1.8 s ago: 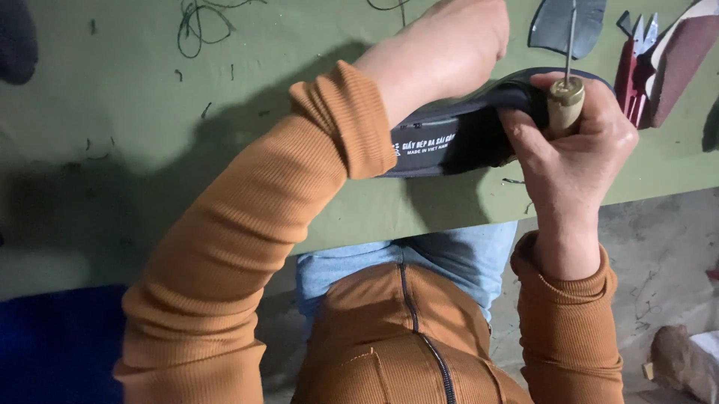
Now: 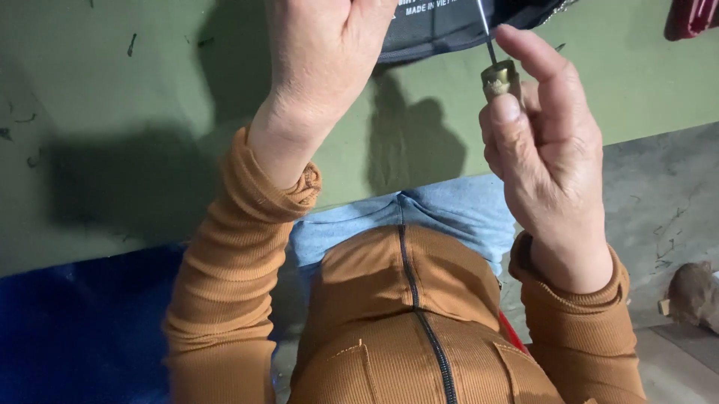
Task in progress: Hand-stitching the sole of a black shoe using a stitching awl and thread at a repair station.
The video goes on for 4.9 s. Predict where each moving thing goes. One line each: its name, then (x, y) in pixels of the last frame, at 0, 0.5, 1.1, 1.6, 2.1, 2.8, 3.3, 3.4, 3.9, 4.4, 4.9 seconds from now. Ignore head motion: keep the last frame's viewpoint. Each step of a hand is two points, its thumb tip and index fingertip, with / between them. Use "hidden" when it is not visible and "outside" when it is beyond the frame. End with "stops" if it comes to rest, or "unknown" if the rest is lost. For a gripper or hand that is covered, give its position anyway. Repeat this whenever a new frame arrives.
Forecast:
black loafer shoe: hidden (466, 13) (462, 13) (471, 9) outside outside outside outside outside outside outside
wooden-handled stitching awl: (500, 76) (475, 61) (478, 48) (449, 14) (441, 25) (429, 135) (434, 133) (432, 127) (441, 117) (435, 128) (429, 138)
right hand: (502, 101)/(504, 33) (478, 81)/(470, 22) (495, 71)/(477, 25) (506, 62)/(478, 21) (512, 82)/(488, 48) (428, 155)/(420, 126) (431, 153)/(431, 121) (431, 150)/(429, 116) (444, 134)/(435, 80) (437, 144)/(425, 87) (431, 157)/(417, 102)

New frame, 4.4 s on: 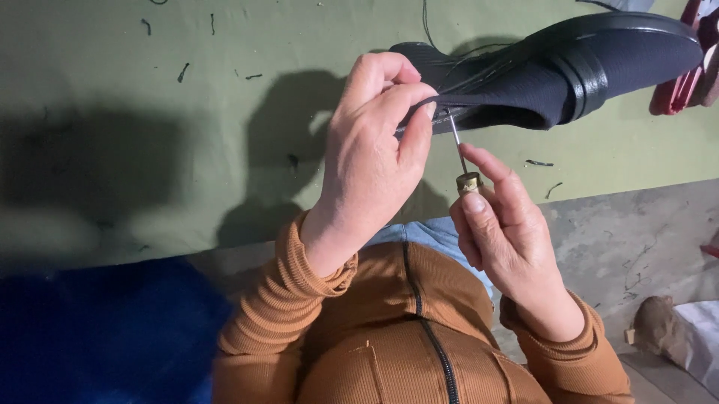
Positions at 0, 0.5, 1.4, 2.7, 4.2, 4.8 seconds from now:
wooden-handled stitching awl: (469, 183) (461, 190) (456, 182) (459, 180) (452, 192) (451, 189)
right hand: (471, 198)/(460, 146) (464, 208)/(452, 157) (459, 199)/(448, 147) (469, 193)/(458, 147) (472, 199)/(433, 167) (471, 195)/(440, 168)

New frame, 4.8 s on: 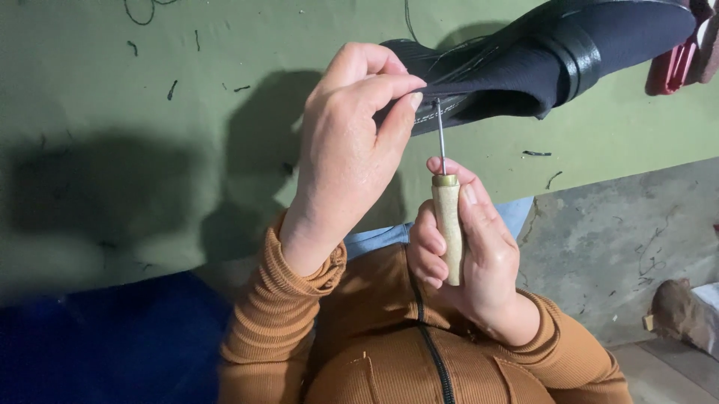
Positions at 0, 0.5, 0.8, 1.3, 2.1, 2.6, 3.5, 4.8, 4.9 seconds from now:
black loafer shoe: (526, 63) (523, 60) (520, 54) (509, 59) (515, 50) (516, 50) (506, 67) (528, 66) (528, 66)
wooden-handled stitching awl: (445, 186) (451, 180) (459, 166) (453, 168) (459, 161) (456, 146) (444, 151) (452, 163) (450, 167)
left hand: (410, 91)/(423, 85) (414, 94)/(421, 83) (411, 99)/(418, 86) (408, 115)/(420, 119) (415, 115)/(425, 110) (418, 117)/(426, 112) (415, 121)/(424, 121) (421, 122)/(433, 122) (420, 121)/(433, 123)
right hand: (465, 191)/(433, 166) (470, 185)/(442, 156) (463, 182)/(463, 148) (456, 184)/(446, 153) (464, 174)/(449, 144) (455, 168)/(453, 133) (453, 165)/(437, 129) (452, 180)/(455, 144) (454, 181)/(446, 145)

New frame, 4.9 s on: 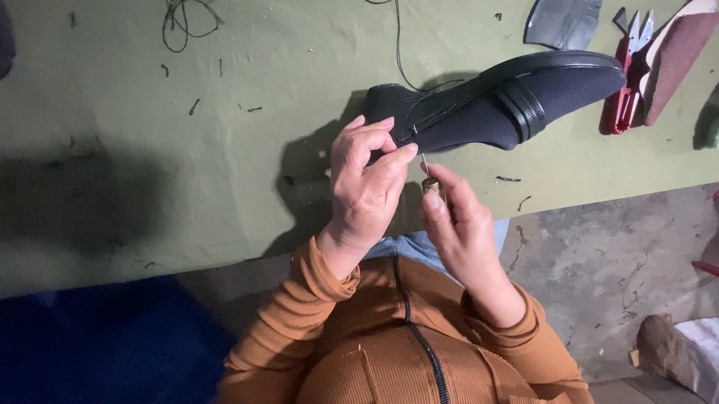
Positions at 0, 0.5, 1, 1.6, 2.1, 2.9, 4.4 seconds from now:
wooden-handled stitching awl: (430, 185) (433, 191) (439, 185) (433, 183) (432, 182) (434, 188) (452, 206)
black stitching thread: (399, 47) (399, 47) (399, 47) (399, 47) outside outside (411, 3)
left hand: (404, 145)/(414, 146) (406, 150)/(415, 152) (404, 157)/(404, 145) (389, 70)/(428, 72) (409, 61)/(451, 88) (401, 64)/(426, 81) (383, 188)/(404, 101)
right hand: (434, 197)/(427, 166) (437, 201)/(422, 174) (435, 198)/(441, 170) (428, 199)/(437, 170) (430, 196)/(437, 168) (431, 201)/(436, 173) (451, 218)/(451, 198)

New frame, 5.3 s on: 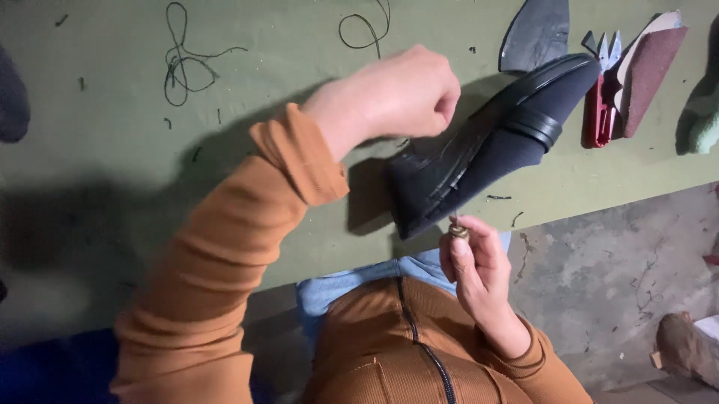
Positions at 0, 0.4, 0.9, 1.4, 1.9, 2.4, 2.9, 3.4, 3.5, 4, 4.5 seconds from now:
black loafer shoe: (489, 144) (475, 136) (479, 139) (480, 141) (480, 143) (472, 171) (478, 142) (480, 147) (482, 147) (486, 142) (489, 143)
wooden-handled stitching awl: (458, 231) (428, 223) (456, 213) (455, 225) (455, 222) (458, 217) (445, 224) stops
black stitching thread: (374, 39) (407, 137) (428, 117) (459, 95) (467, 94) (418, 139) (338, 212) (368, 147) (368, 147) (282, 214) (378, 139)
left hand: (430, 110)/(437, 134) (441, 80)/(444, 107) (416, 54)/(432, 56) (469, 50)/(478, 56) (500, 36)/(509, 42) (578, 104)/(615, 128) (299, 296)/(321, 292) (347, 208)/(361, 185) (385, 195)/(406, 163) (405, 177)/(403, 178) (404, 177)/(408, 184)
right hand: (459, 243)/(453, 221) (431, 236)/(421, 215) (456, 227)/(456, 204) (459, 234)/(445, 215) (455, 237)/(449, 211) (459, 233)/(455, 209) (448, 234)/(436, 212) stops

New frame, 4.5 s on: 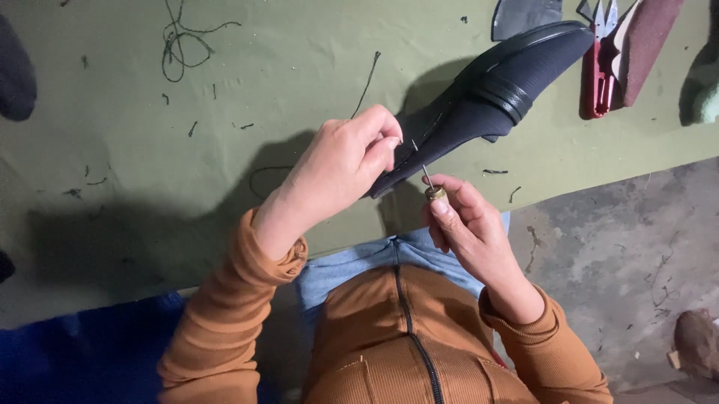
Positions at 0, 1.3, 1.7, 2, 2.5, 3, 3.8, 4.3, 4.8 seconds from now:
black loafer shoe: (477, 108) (476, 105) (477, 105) (470, 88) (464, 83) (456, 95) stops
wooden-handled stitching awl: (435, 194) (436, 192) (436, 192) (413, 172) (380, 143) (408, 166) (405, 164) stops
black stitching thread: (362, 99) (404, 118) (375, 73) (367, 84) (325, 116) (293, 141) (256, 141) (252, 139) (312, 169)
left hand: (390, 140)/(394, 147) (407, 119)/(412, 131) (387, 141)/(397, 139) (373, 137)/(387, 132) (355, 99)/(364, 88) (259, 147)/(261, 131) (377, 90)/(380, 97) (361, 88)/(376, 89) (372, 96)/(393, 91)
right hand: (438, 206)/(425, 182) (439, 201)/(426, 182) (438, 204)/(428, 179) (427, 181)/(409, 157) (383, 164)/(384, 127) (414, 179)/(411, 143) (408, 177)/(406, 150) (406, 177)/(405, 150) (404, 176)/(409, 141)

